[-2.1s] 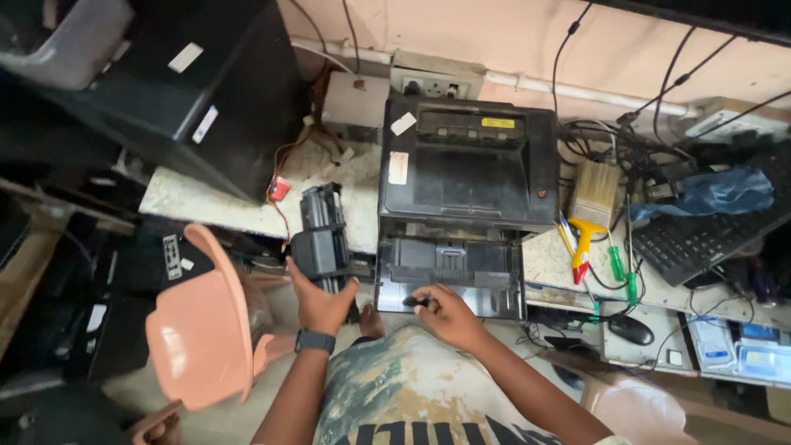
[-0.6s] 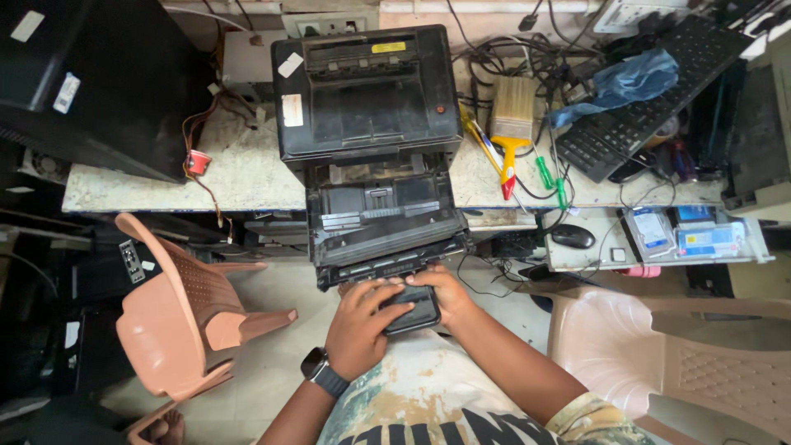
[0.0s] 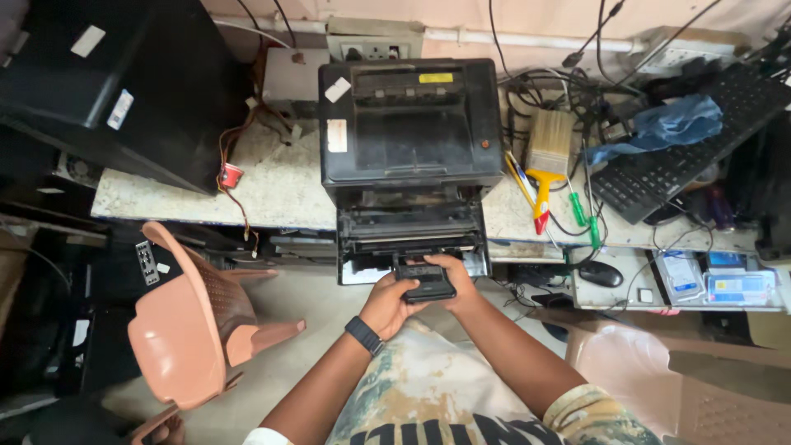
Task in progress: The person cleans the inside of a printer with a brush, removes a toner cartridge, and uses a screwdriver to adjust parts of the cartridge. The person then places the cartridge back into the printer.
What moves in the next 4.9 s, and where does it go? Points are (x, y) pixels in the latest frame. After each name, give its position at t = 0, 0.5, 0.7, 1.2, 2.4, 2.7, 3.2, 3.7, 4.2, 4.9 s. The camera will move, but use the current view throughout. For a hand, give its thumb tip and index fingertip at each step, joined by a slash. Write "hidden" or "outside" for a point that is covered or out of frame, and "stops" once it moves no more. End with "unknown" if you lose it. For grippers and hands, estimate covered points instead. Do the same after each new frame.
black toner cartridge: (412, 239) (413, 219) (414, 219) (416, 218) (414, 209) (409, 210) hidden hidden hidden (413, 209)
left hand: (414, 284)/(419, 272) (410, 250)/(417, 241) (409, 250)/(414, 241) (412, 231)/(416, 220) (405, 201)/(407, 198) (395, 193)/(392, 191) (391, 185)/(394, 183) (396, 194)/(397, 192) (400, 199)/(399, 195) (403, 209)/(404, 205)
right hand: (428, 260)/(412, 262) (426, 229)/(416, 233) (426, 229)/(416, 234) (428, 216)/(420, 206) (428, 202)/(424, 190) (423, 202)/(423, 196) (422, 204)/(420, 197) (421, 203)/(420, 196) (427, 200)/(423, 198) (430, 211)/(426, 209)

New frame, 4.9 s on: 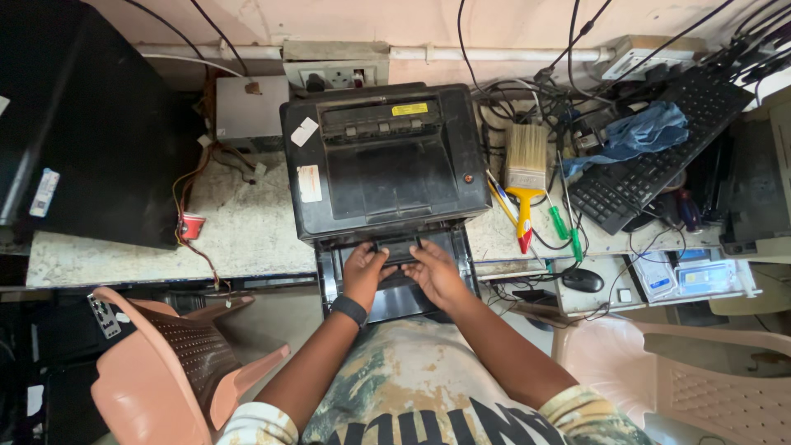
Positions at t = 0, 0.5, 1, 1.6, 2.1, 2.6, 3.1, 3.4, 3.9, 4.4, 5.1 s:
black toner cartridge: (395, 247) (394, 257) (397, 267) (400, 276) (401, 282) (397, 273) (397, 260) (395, 252) (392, 242) (391, 238) hidden
left hand: (384, 249)/(385, 242) (386, 275)/(383, 265) (391, 302)/(388, 289) (395, 327)/(390, 312) (395, 333)/(389, 315) (391, 308)/(386, 291) (389, 280)/(383, 265) (385, 265)/(381, 250) (396, 252)/(385, 230) (394, 246)/(384, 226) (391, 232)/(387, 229)
right hand: (414, 248)/(409, 246) (417, 276)/(412, 272) (418, 299)/(414, 289) (422, 327)/(417, 314) (425, 334)/(416, 319) (421, 308)/(415, 296) (419, 277)/(412, 268) (415, 260)/(409, 253) (414, 232)/(406, 227) (408, 238)/(406, 227) (405, 227)/(400, 223)

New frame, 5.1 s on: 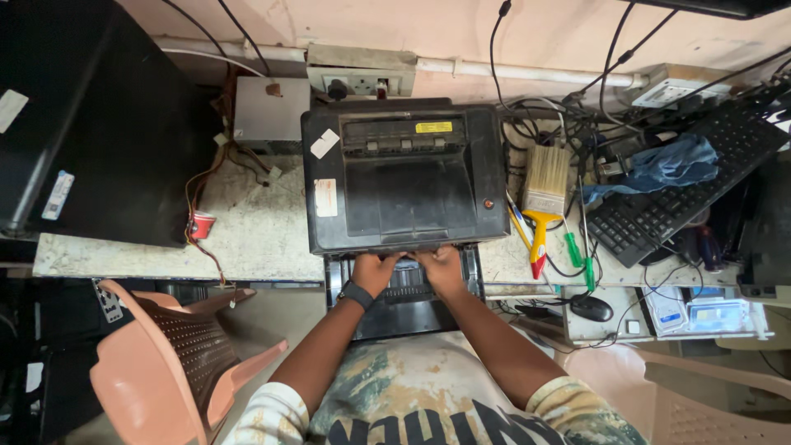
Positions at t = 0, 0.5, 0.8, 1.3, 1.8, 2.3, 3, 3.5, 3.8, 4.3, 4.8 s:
black toner cartridge: hidden hidden hidden hidden hidden hidden (408, 273) (414, 296) (420, 321) (464, 351) (491, 376)
left hand: (403, 253)/(399, 248) (406, 252)/(402, 244) (406, 256)/(400, 245) (407, 280)/(391, 256) (407, 281)/(389, 249) (406, 284)/(387, 253) (391, 305)/(384, 266) (388, 335)/(398, 323) (409, 364)/(412, 347) (418, 389)/(452, 368) (447, 420)/(463, 407)
right hand: (418, 248)/(413, 244) (418, 249)/(416, 244) (421, 250)/(421, 241) (418, 234)/(416, 227) (415, 230)/(423, 223) (421, 225)/(416, 221) (423, 285)/(416, 277) (439, 345)/(433, 335) (467, 379)/(453, 364) (478, 405)/(471, 414) (467, 426)/outside

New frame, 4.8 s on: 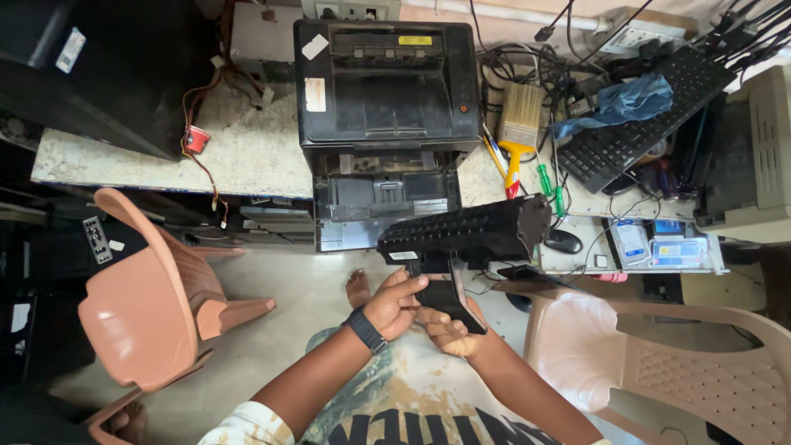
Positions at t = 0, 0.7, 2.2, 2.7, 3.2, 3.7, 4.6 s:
black toner cartridge: (462, 239) (413, 232) (407, 218) (400, 203) (391, 195) (392, 188) (391, 185)
left hand: (424, 279)/(439, 276) (404, 277)/(399, 254) (422, 248)/(433, 247) (399, 240)/(412, 237) (391, 216)/(403, 215) (388, 192)/(394, 190) (391, 203)/(394, 204)
right hand: (442, 285)/(406, 305) (446, 283)/(418, 280) (431, 290)/(423, 259) (426, 253)/(429, 250) (411, 228)/(404, 230) (411, 202)/(402, 205) (412, 203)/(407, 206)

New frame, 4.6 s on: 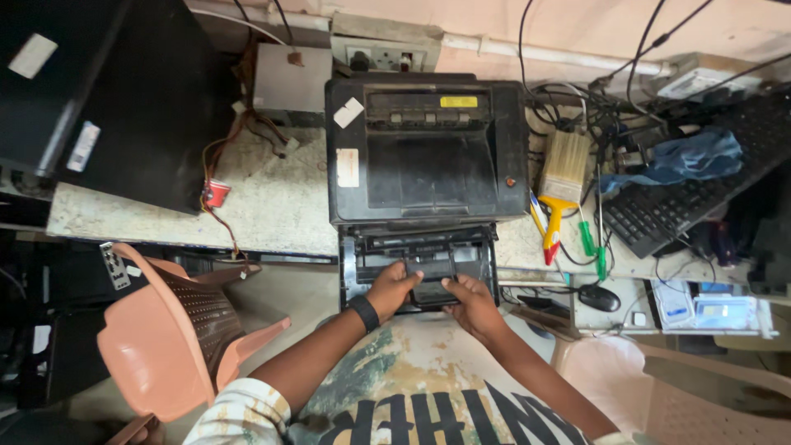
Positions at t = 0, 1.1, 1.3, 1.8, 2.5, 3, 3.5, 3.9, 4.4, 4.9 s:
black toner cartridge: (424, 255) (427, 241) (426, 237) hidden hidden hidden hidden hidden (422, 230) hidden
left hand: (422, 273)/(424, 272) (418, 241)/(420, 243) (420, 244)/(423, 243) (419, 231)/(417, 233) (382, 142)/(332, 117) (379, 138)/(327, 116) stops
right hand: (446, 281)/(440, 282) (446, 230)/(439, 231) (446, 218)/(439, 218) (433, 225)/(430, 219) (431, 210)/(427, 208) (427, 215)/(424, 212) (465, 204)/(432, 207) (467, 216)/(459, 212) (445, 220)/(438, 224) (443, 213)/(437, 211)

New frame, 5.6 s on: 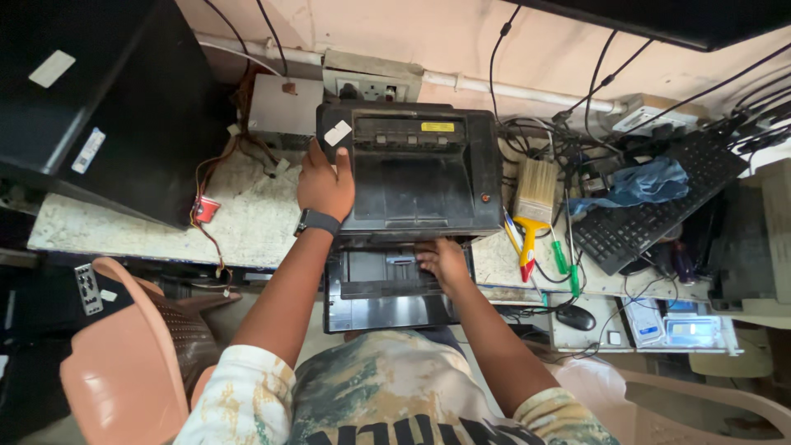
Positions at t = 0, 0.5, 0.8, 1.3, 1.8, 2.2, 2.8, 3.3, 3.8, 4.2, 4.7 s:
black toner cartridge: hidden (404, 246) (403, 259) (415, 288) (453, 313) (450, 292) (488, 303) (565, 364) (559, 375) (545, 337) (549, 327)
left hand: (344, 151)/(312, 137) (338, 148)/(310, 137) (338, 146)/(311, 136) (323, 210)/(306, 195) (428, 339)/(425, 271) (452, 337)/(446, 281) (484, 348)/(497, 298) (581, 431)/(582, 331) (557, 391)/(568, 320) (535, 365)/(543, 289) (544, 358)/(550, 290)
right hand: (437, 234)/(423, 240) (422, 236)/(418, 236) (423, 268)/(425, 268) (446, 344)/(440, 343) (504, 382)/(492, 371) (515, 419)/(526, 374) (514, 386)/(565, 354) (547, 339)/(531, 306) (536, 344)/(543, 301) (532, 309)/(508, 275) (525, 293)/(496, 267)

